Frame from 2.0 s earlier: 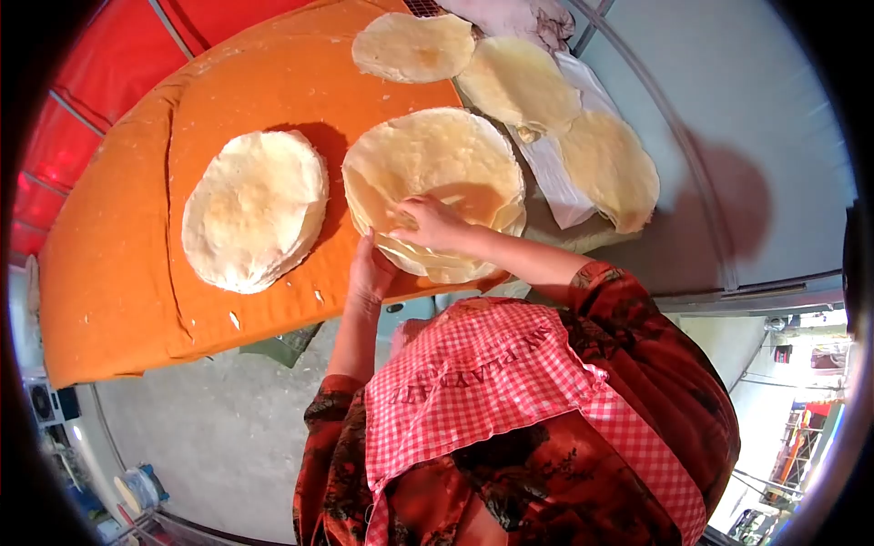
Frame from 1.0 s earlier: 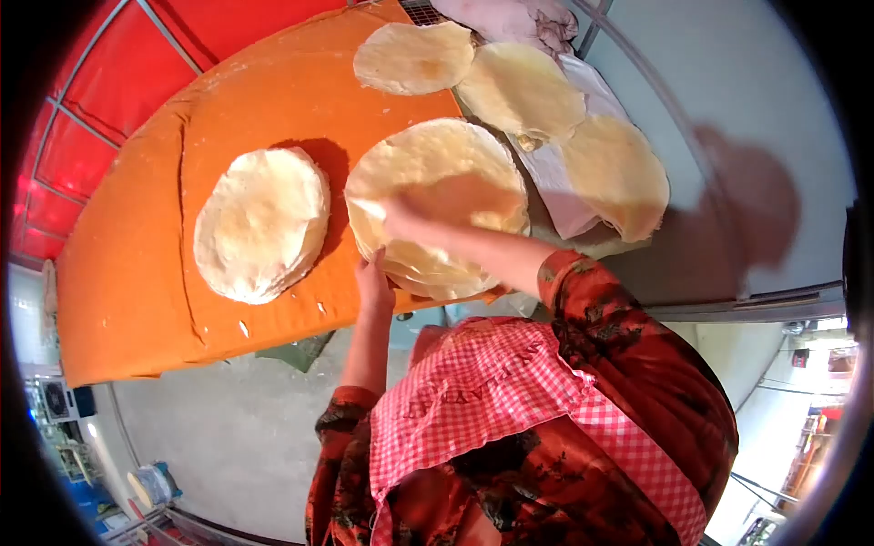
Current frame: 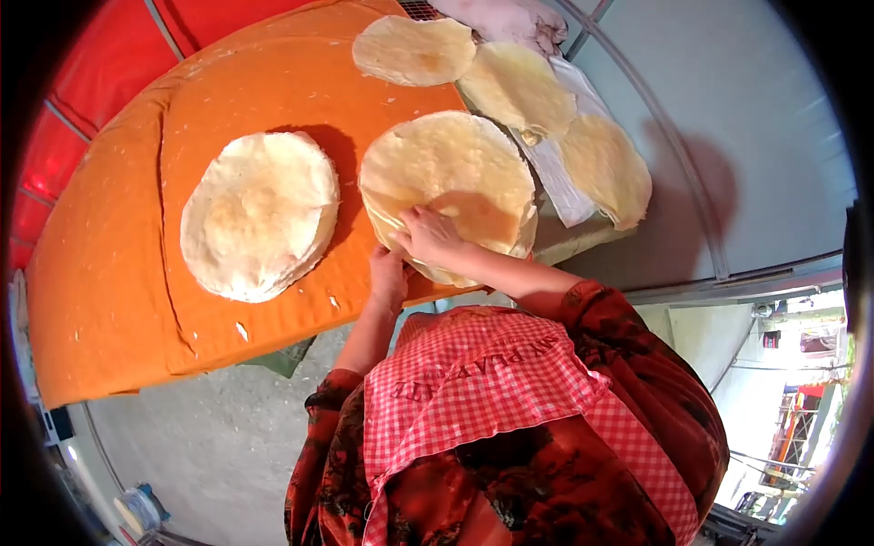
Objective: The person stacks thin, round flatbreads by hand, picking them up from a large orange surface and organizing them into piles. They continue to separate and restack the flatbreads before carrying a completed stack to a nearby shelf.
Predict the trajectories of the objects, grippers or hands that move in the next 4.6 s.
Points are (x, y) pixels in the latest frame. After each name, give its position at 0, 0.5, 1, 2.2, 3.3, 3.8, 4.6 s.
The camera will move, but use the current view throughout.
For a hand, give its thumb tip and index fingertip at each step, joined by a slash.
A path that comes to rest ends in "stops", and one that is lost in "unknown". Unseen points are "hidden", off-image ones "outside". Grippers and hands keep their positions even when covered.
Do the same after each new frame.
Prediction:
stack of thin round flatbreads: (448, 195) (449, 210) (448, 195) (448, 196) (440, 202) (468, 201) (464, 207)
left hand: (404, 241)/(403, 232) (380, 241)/(400, 232) (391, 233)/(399, 227) (401, 245)/(403, 236) (392, 244)/(394, 238) (430, 250)/(427, 241) (410, 238)/(403, 243)
right hand: (404, 229)/(407, 215) (445, 155)/(435, 149) (412, 224)/(409, 220) (416, 253)/(418, 245) (517, 176)/(509, 178) (552, 183)/(535, 179) (535, 191)/(526, 189)

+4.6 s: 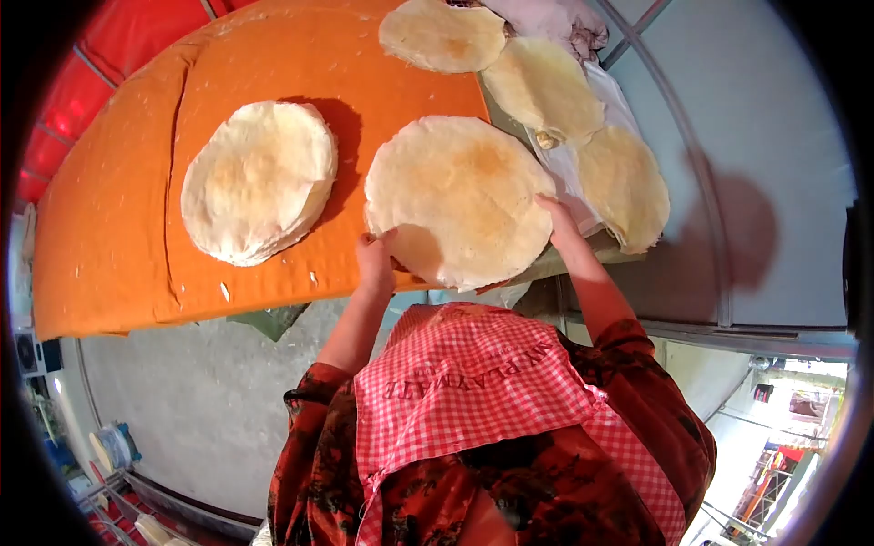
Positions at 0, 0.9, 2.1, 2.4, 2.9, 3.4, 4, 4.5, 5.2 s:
stack of thin round flatbreads: (460, 202) (245, 131) (255, 178) (255, 179) (246, 180) (251, 179) stops
left hand: (395, 226)/(388, 230) (180, 222)/(171, 202) (202, 230)/(191, 226) (173, 250)/(182, 239) (196, 241)/(190, 235) (205, 237)/(195, 232) (220, 203)/(197, 195) (257, 235)/(236, 212) (313, 231)/(315, 217)
right hand: (538, 198)/(530, 193) (351, 66)/(351, 38) (269, 146)/(267, 118) (283, 97)/(290, 88) (261, 205)/(234, 173) (269, 254)/(242, 240) (279, 179)/(269, 149) (217, 156)/(209, 129) (305, 116)/(308, 96)

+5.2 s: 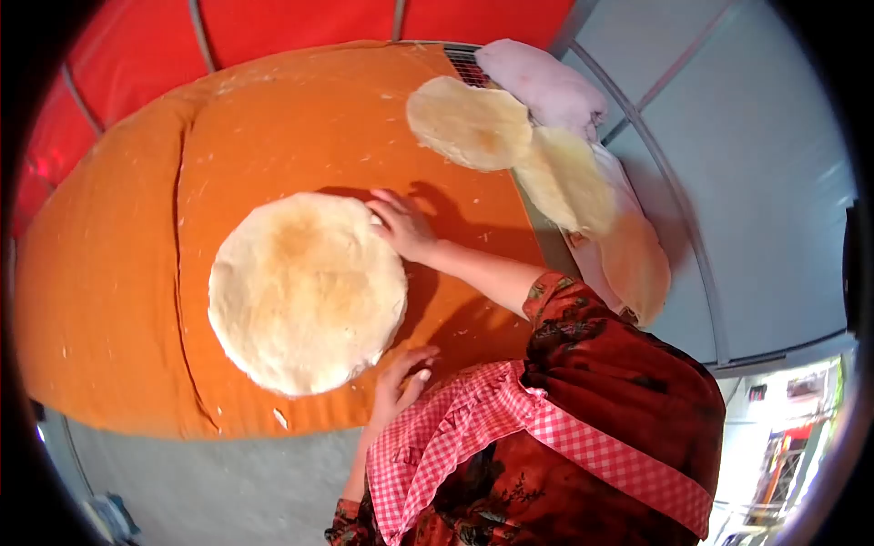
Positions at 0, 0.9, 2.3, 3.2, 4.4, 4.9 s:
thin round flatbread: (468, 124) (515, 109) (640, 266) hidden hidden hidden
pile of thin round flatbreads: (635, 266) (635, 266) hidden (683, 253) (507, 274) (500, 262)
left hand: (430, 370)/(427, 355) (463, 318)/(469, 310) (468, 318)/(468, 311) (465, 317)/(466, 309) (450, 317)/(474, 303) (454, 307)/(466, 299)
right hand: (372, 228)/(372, 203) (550, 111)/(546, 115) (660, 299)/(662, 301) (691, 237)/(685, 232) (530, 322)/(531, 317) (486, 324)/(489, 291)

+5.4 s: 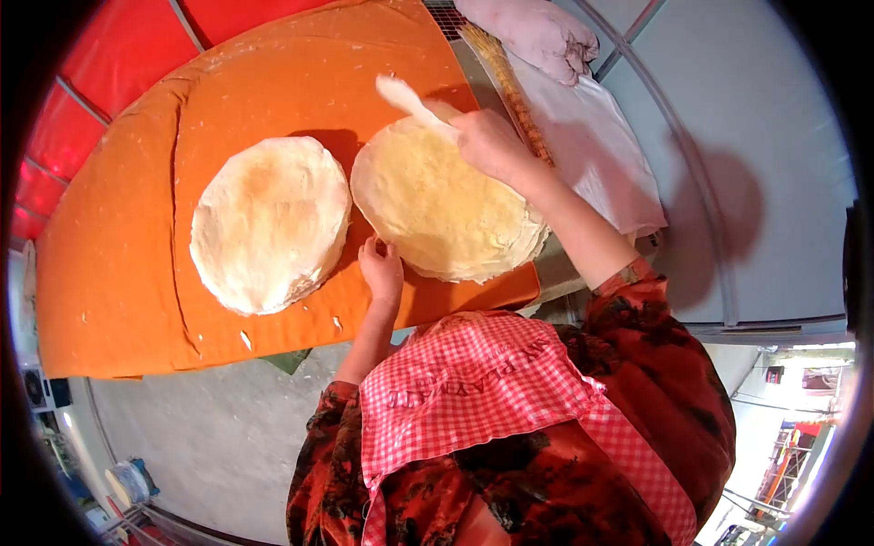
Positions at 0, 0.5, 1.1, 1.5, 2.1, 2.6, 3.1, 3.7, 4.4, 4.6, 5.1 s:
pile of thin round flatbreads: (448, 199) (444, 191) (448, 198) (466, 191) (467, 191) (462, 184) (464, 196) (465, 193) (477, 190) (475, 213) (520, 202)
left hand: (390, 240)/(383, 237) (393, 237)/(395, 231) (382, 230)/(394, 228) (419, 256)/(412, 249) (430, 239)/(431, 236) (403, 243)/(400, 244) (428, 272)/(428, 268) (435, 258)/(438, 257) (389, 249)/(423, 237) (382, 249)/(419, 234) (432, 271)/(410, 235)
right hand: (455, 150)/(448, 152) (428, 232)/(425, 227) (448, 185)/(434, 176) (480, 223)/(472, 222) (462, 238)/(456, 230) (474, 221)/(463, 219) (472, 236)/(464, 231) (466, 254)/(462, 230) (511, 246)/(501, 236) (508, 279)/(495, 272) (603, 152)/(585, 146)

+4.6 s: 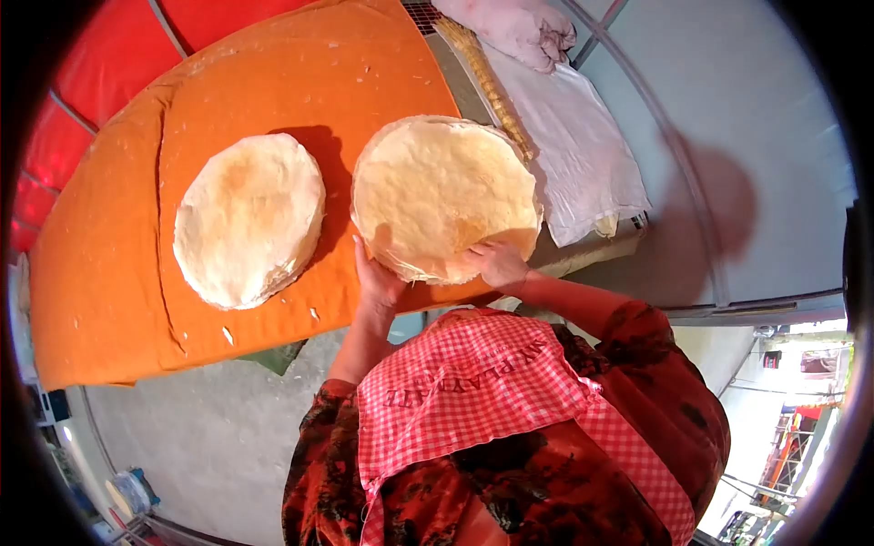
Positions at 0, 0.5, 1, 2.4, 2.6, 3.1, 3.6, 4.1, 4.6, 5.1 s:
pile of thin round flatbreads: (445, 198) (478, 175) (432, 206) (435, 205) (436, 206) (437, 207) (437, 205) (445, 199) (431, 210) (418, 210)
left hand: (353, 237)/(391, 222) (398, 254)/(377, 219) (393, 259)/(386, 250) (388, 264)/(383, 256) (389, 265)/(381, 256) (391, 268)/(377, 255) (390, 266)/(379, 255) (392, 248)/(385, 235) (371, 252)/(389, 246) (353, 265)/(386, 253)
right hand: (483, 264)/(469, 257) (555, 114)/(535, 110) (485, 177)/(482, 169) (502, 214)/(514, 210) (498, 203)/(506, 201) (502, 152)/(504, 152) (497, 107)/(497, 108) (519, 239)/(520, 262) (486, 262)/(499, 224) (417, 277)/(408, 258)

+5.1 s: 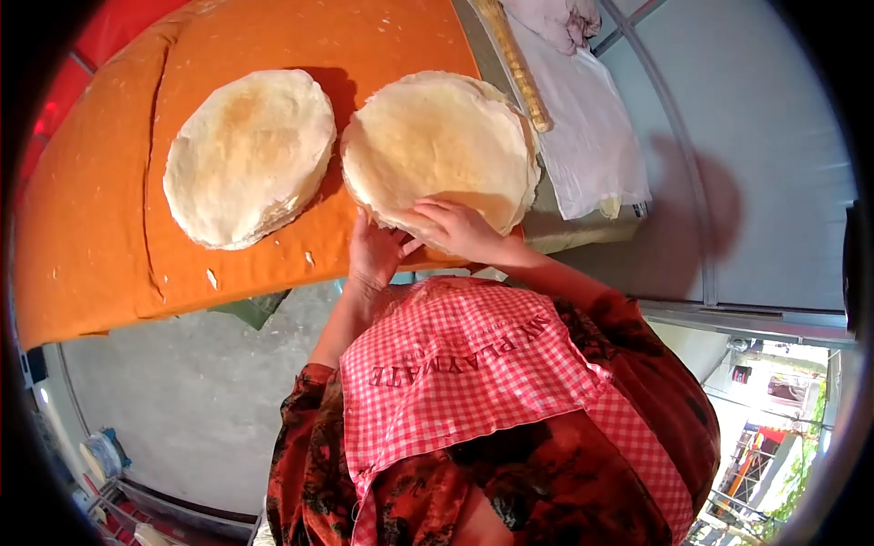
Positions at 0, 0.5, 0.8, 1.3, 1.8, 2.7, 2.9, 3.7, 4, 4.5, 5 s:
pile of thin round flatbreads: (438, 157) (437, 164) (439, 160) (438, 159) (439, 158) (447, 152) (454, 155) (454, 170) (444, 170) (412, 117) (239, 154)
left hand: (362, 207)/(397, 199) (391, 229)/(393, 209) (390, 223)/(393, 209) (385, 215)/(397, 207) (395, 217)/(400, 209) (396, 214)/(400, 204) (376, 202)/(393, 193) (390, 223)/(378, 201) (389, 222)/(380, 201) (320, 148)/(306, 117) (188, 223)/(182, 208)
right hand: (429, 226)/(422, 205) (444, 167)/(433, 161) (422, 228)/(410, 213) (426, 224)/(419, 205) (409, 228)/(418, 207) (415, 224)/(417, 220) (415, 226)/(424, 217) (538, 184)/(525, 180) (521, 167)/(511, 166) (535, 80)/(526, 59) (307, 126)/(305, 116)

